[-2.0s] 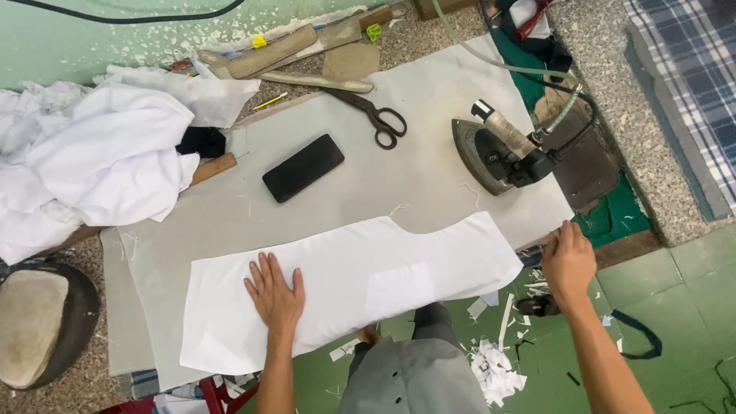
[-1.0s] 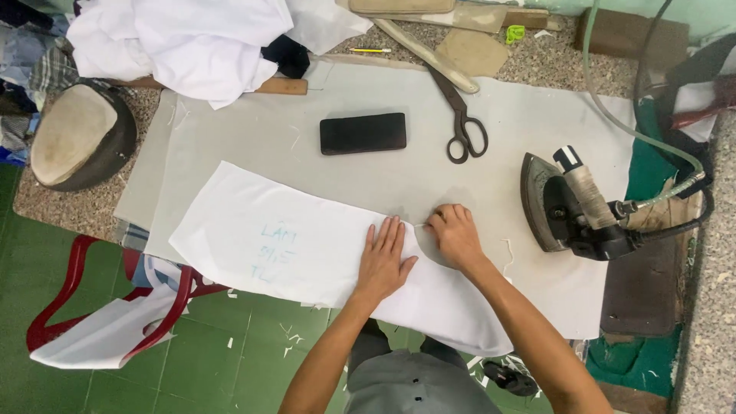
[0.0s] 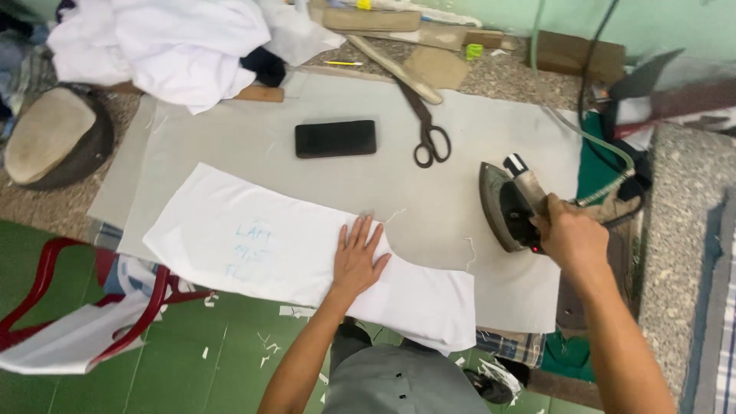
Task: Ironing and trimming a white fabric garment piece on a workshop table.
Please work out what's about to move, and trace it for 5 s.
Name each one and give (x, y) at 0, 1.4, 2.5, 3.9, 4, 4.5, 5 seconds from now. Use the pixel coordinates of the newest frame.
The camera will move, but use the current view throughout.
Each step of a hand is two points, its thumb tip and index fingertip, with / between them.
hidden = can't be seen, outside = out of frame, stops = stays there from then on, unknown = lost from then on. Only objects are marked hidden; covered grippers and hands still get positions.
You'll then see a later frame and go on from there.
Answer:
steam iron: (527, 210) (250, 178) (302, 193) (324, 204) (321, 205) (242, 181) (194, 157)
black rectangular pressing block: (336, 139) (336, 139) (336, 139) (274, 230) (257, 227) (206, 217) (211, 218)
left hand: (389, 254)/(380, 224) (221, 184)/(213, 160) (225, 186)/(216, 161) (283, 250)/(267, 231) (269, 241)/(249, 225) (220, 217)/(188, 210) (217, 214)/(181, 210)
right hand: (538, 218)/(552, 204) (245, 191)/(267, 178) (285, 204)/(307, 196) (306, 207)/(329, 198) (304, 208)/(327, 198) (228, 186)/(251, 177) (183, 158)/(205, 147)

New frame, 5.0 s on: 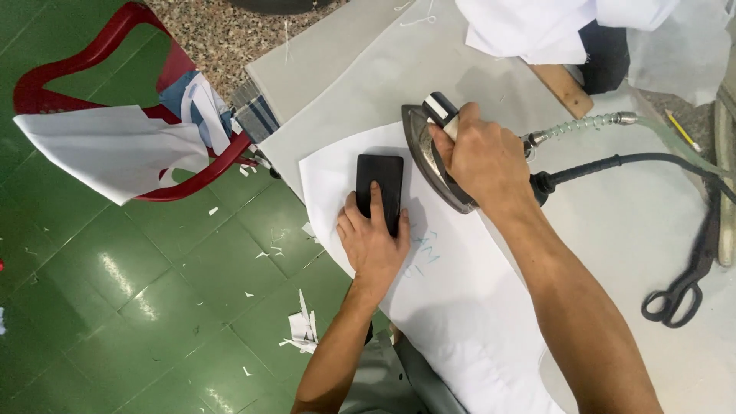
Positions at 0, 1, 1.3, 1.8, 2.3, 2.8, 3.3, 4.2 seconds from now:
steam iron: (462, 159) (534, 301) (534, 308) (563, 345) (562, 341) (575, 363) (582, 353) (562, 346)
black rectangular pressing block: (379, 193) (365, 203) (365, 203) (365, 203) (365, 203) (365, 203) (371, 182) (409, 204)
left hand: (402, 211)/(372, 182) (573, 384)/(543, 337) (572, 385)/(545, 340) outside/(568, 407) outside/(566, 409) (523, 387)/(503, 358) (421, 227)/(382, 197) (414, 241)/(449, 209)
right hand: (433, 133)/(466, 137) (511, 279)/(529, 274) (507, 286)/(529, 282) (540, 321)/(564, 321) (540, 320)/(566, 319) (552, 345)/(570, 339) (557, 342)/(576, 335) (542, 322)/(555, 328)

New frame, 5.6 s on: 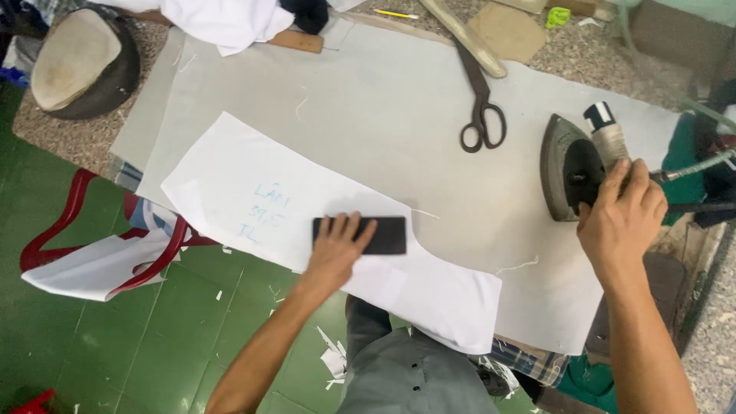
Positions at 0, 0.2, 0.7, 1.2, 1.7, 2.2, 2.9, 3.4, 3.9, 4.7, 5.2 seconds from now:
steam iron: (589, 170) (586, 170) (589, 183) (454, 174) (290, 164) (250, 121) (395, 181) (437, 284) (528, 252) (604, 197) (599, 195)
black rectangular pressing block: (360, 236) (357, 226) (308, 198) (241, 176) (241, 176) (235, 163) (306, 166) (332, 234) (382, 242) (353, 213) (353, 213)
left hand: (334, 252)/(372, 220) (343, 242)/(367, 213) (319, 215)/(300, 185) (258, 186)/(239, 170) (134, 241)/(164, 208) (239, 162)/(205, 153) (310, 185)/(307, 158) (332, 254)/(349, 233) (383, 264)/(402, 245) (622, 316)/(582, 272) (564, 368)/(561, 358)
right hand: (585, 198)/(625, 160) (586, 203)/(623, 161) (595, 148)/(615, 142) (445, 158)/(469, 129) (269, 167)/(285, 144) (225, 116)/(249, 108) (364, 175)/(396, 165) (403, 273)/(429, 276) (513, 228)/(540, 233) (608, 234)/(626, 199) (591, 168)/(596, 167)

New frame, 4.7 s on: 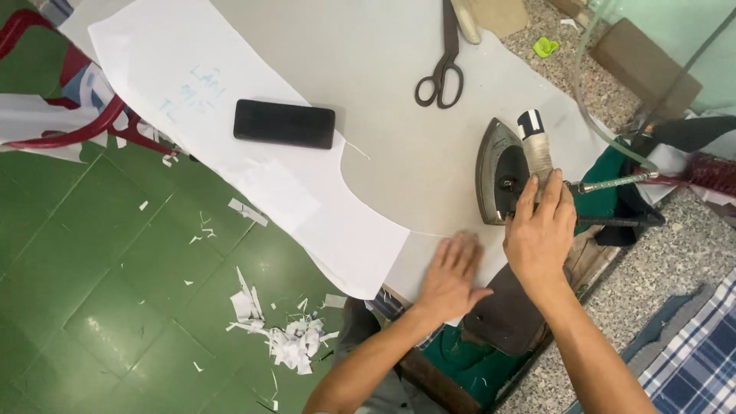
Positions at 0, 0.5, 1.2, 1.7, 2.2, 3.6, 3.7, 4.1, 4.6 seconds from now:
steam iron: (520, 175) (522, 175) (346, 182) (376, 198) (387, 207) (516, 186) (513, 185) (514, 186) (523, 195)
black rectangular pressing block: (284, 124) (284, 124) (284, 124) (284, 124) (284, 124) (398, 219) (398, 219) (393, 175) (355, 32)
left hand: (499, 292)/(482, 247) (430, 324)/(431, 314) (448, 276)/(425, 236) (458, 307)/(452, 285) (301, 165)/(287, 132) (393, 242)/(412, 225) (392, 242)/(412, 226) (379, 193)/(410, 179) (297, 129)/(290, 92)
right hand: (514, 215)/(536, 177) (519, 145)/(524, 148) (301, 170)/(323, 159) (338, 185)/(365, 179) (351, 200)/(374, 194) (519, 214)/(545, 182) (528, 210)/(547, 177) (498, 205)/(541, 177) (429, 111)/(447, 66)

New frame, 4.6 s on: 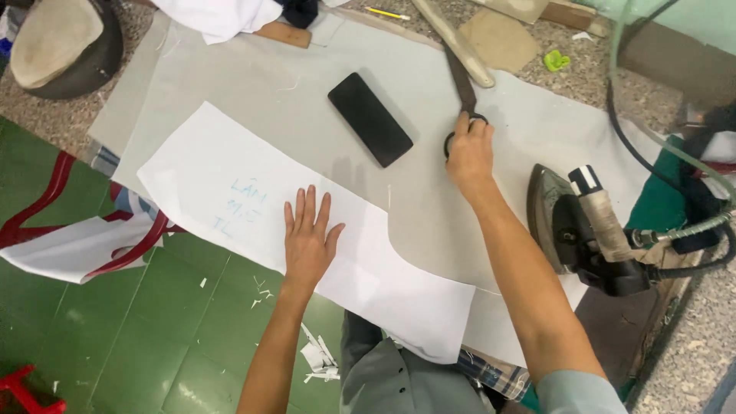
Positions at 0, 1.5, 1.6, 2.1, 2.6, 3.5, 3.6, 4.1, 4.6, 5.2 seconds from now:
large tailor's scissors: (467, 103) (444, 319) (432, 302) (412, 279) (312, 152) (498, 118) (491, 122) stops
left hand: (342, 223)/(329, 194) (345, 235)/(322, 210) (346, 235)/(323, 209) (348, 237)/(324, 209) (252, 165)/(224, 145) (260, 166)/(230, 145) (257, 165)/(228, 144) (243, 161)/(221, 141) (238, 169)/(224, 141) (365, 150)/(391, 118)
right hand: (459, 161)/(467, 117) (448, 365)/(449, 360) (436, 340)/(438, 341) (409, 314)/(413, 330) (310, 178)/(333, 177) (475, 166)/(487, 144) (434, 209)/(441, 188) (485, 384)/(516, 388) (379, 297)/(403, 286) (540, 291)/(576, 285)

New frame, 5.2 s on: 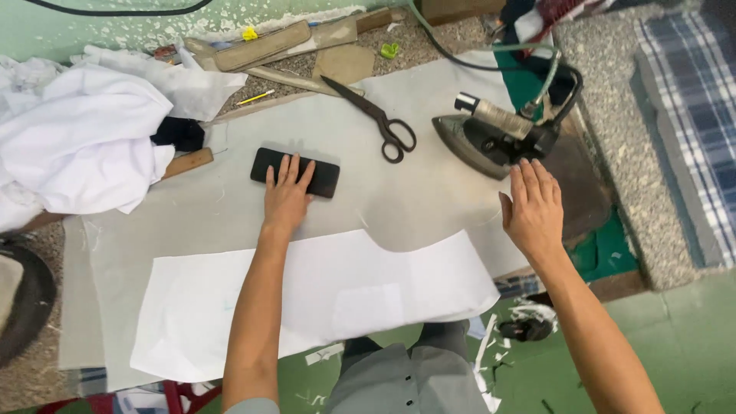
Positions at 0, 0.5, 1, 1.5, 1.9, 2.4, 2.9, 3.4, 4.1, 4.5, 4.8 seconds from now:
steam iron: (492, 138) (490, 137) (477, 172) (326, 305) (357, 292) (336, 292) (397, 279) (431, 278) (437, 271) (473, 251) (486, 182)
black rectangular pressing block: (296, 173) (404, 241) (278, 298) (228, 303) (228, 303) (228, 303) (228, 303) (228, 303) (241, 298) (359, 280) (391, 278)
left hand: (309, 199)/(310, 163) (427, 246)/(412, 219) (297, 293)/(271, 284) (449, 268)/(435, 258) (490, 255)/(447, 243) (485, 260)/(461, 243) (521, 263)/(486, 248) (495, 324)/(489, 319) (263, 301)/(232, 282) (378, 299)/(366, 266) (409, 294)/(401, 263)
right hand: (500, 192)/(514, 167) (494, 133)/(493, 105) (455, 169)/(456, 140) (304, 347)/(307, 315) (332, 327)/(338, 299) (302, 319)/(315, 292) (371, 298)/(384, 279) (408, 294)/(419, 277) (417, 294)/(429, 270) (449, 257)/(461, 242) (485, 173)/(486, 147)

